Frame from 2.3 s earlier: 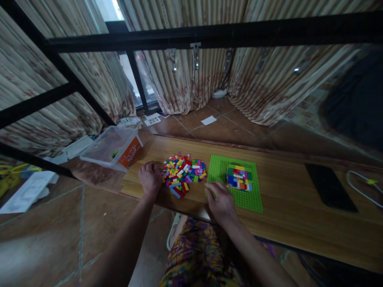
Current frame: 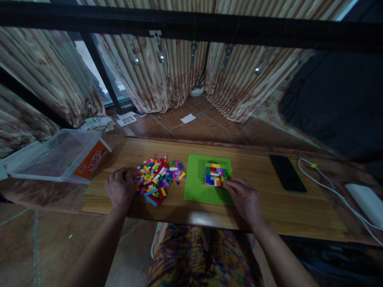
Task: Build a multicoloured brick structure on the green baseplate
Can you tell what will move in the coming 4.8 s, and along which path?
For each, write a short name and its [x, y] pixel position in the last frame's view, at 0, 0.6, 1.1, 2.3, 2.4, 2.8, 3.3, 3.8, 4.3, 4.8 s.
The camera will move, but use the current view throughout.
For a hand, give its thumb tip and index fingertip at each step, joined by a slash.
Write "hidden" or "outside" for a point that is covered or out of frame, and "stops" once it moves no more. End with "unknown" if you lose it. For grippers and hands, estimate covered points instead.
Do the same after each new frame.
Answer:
right hand: [226, 186]/[223, 184] [229, 190]/[226, 183] [195, 199]/[189, 196] [218, 186]/[214, 184] [217, 184]/[212, 181] [216, 185]/[211, 180] [213, 185]/[210, 180] [214, 185]/[209, 180] [221, 185]/[220, 178] [191, 190]/[185, 187]

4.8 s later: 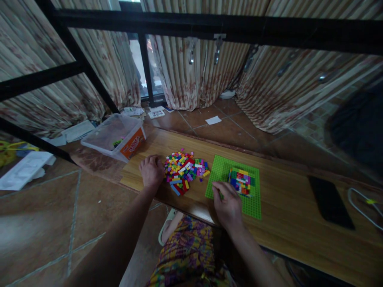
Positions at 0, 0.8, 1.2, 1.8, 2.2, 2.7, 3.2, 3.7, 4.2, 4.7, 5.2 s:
small dark purple brick: [201, 179] [199, 185] [228, 197] [239, 186] [239, 186] [240, 185] hidden hidden hidden hidden hidden
right hand: [216, 188]/[210, 184] [200, 187]/[197, 188] [230, 198]/[226, 196] [242, 188]/[241, 186] [242, 188]/[242, 187] [242, 191]/[239, 188] [246, 191]/[243, 186] [212, 197]/[207, 193] [201, 175]/[199, 172] [196, 186]/[195, 187] [198, 196]/[194, 195]

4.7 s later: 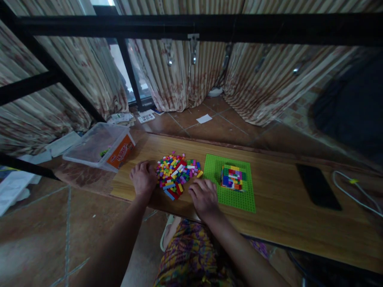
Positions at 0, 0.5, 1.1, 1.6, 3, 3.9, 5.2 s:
yellow brick: [200, 174] [200, 174] [200, 174] [200, 174] [200, 174] [200, 174] [225, 184]
right hand: [190, 189]/[189, 190] [193, 199]/[188, 198] [199, 202]/[193, 204] [235, 188]/[229, 186] [233, 187]/[229, 184] [200, 180]/[200, 174] [227, 187]/[224, 184]

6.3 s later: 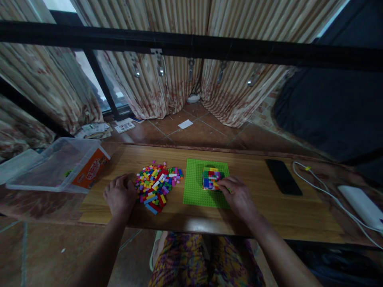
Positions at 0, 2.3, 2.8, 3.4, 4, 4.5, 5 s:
right hand: [219, 185]/[215, 188] [239, 182]/[237, 179] [181, 213]/[177, 211] [155, 218]/[155, 211] [174, 201]/[173, 198] [172, 199]/[170, 197] [173, 200]/[172, 201]

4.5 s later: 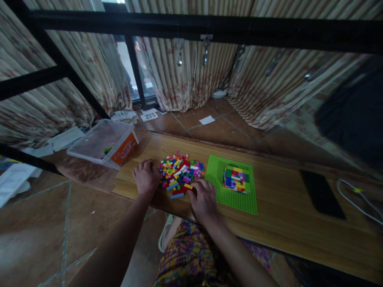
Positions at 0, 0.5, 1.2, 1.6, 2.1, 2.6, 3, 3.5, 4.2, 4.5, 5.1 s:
small magenta brick: [195, 178] [195, 178] [193, 179] [194, 182] [209, 184] [226, 186] [242, 187] [238, 187] [238, 187] hidden hidden
right hand: [191, 189]/[190, 187] [193, 190]/[191, 191] [195, 180]/[192, 178] [196, 183]/[193, 184] [195, 186]/[193, 190] [237, 203]/[231, 200] [245, 189]/[241, 187] [240, 188]/[239, 187] [239, 188]/[237, 187] [249, 189]/[248, 185] [202, 186]/[198, 185]

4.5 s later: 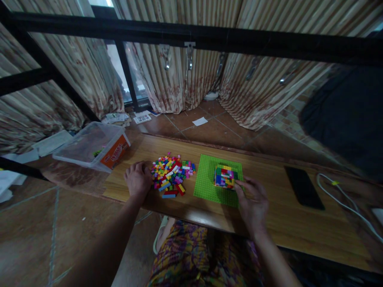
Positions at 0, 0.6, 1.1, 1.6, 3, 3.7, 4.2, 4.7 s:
right hand: [236, 186]/[236, 183] [193, 186]/[189, 185] [185, 180]/[182, 180] [188, 190]/[185, 192] [230, 188]/[227, 186] [230, 188]/[227, 187] [235, 190]/[234, 188] [201, 188]/[196, 187]

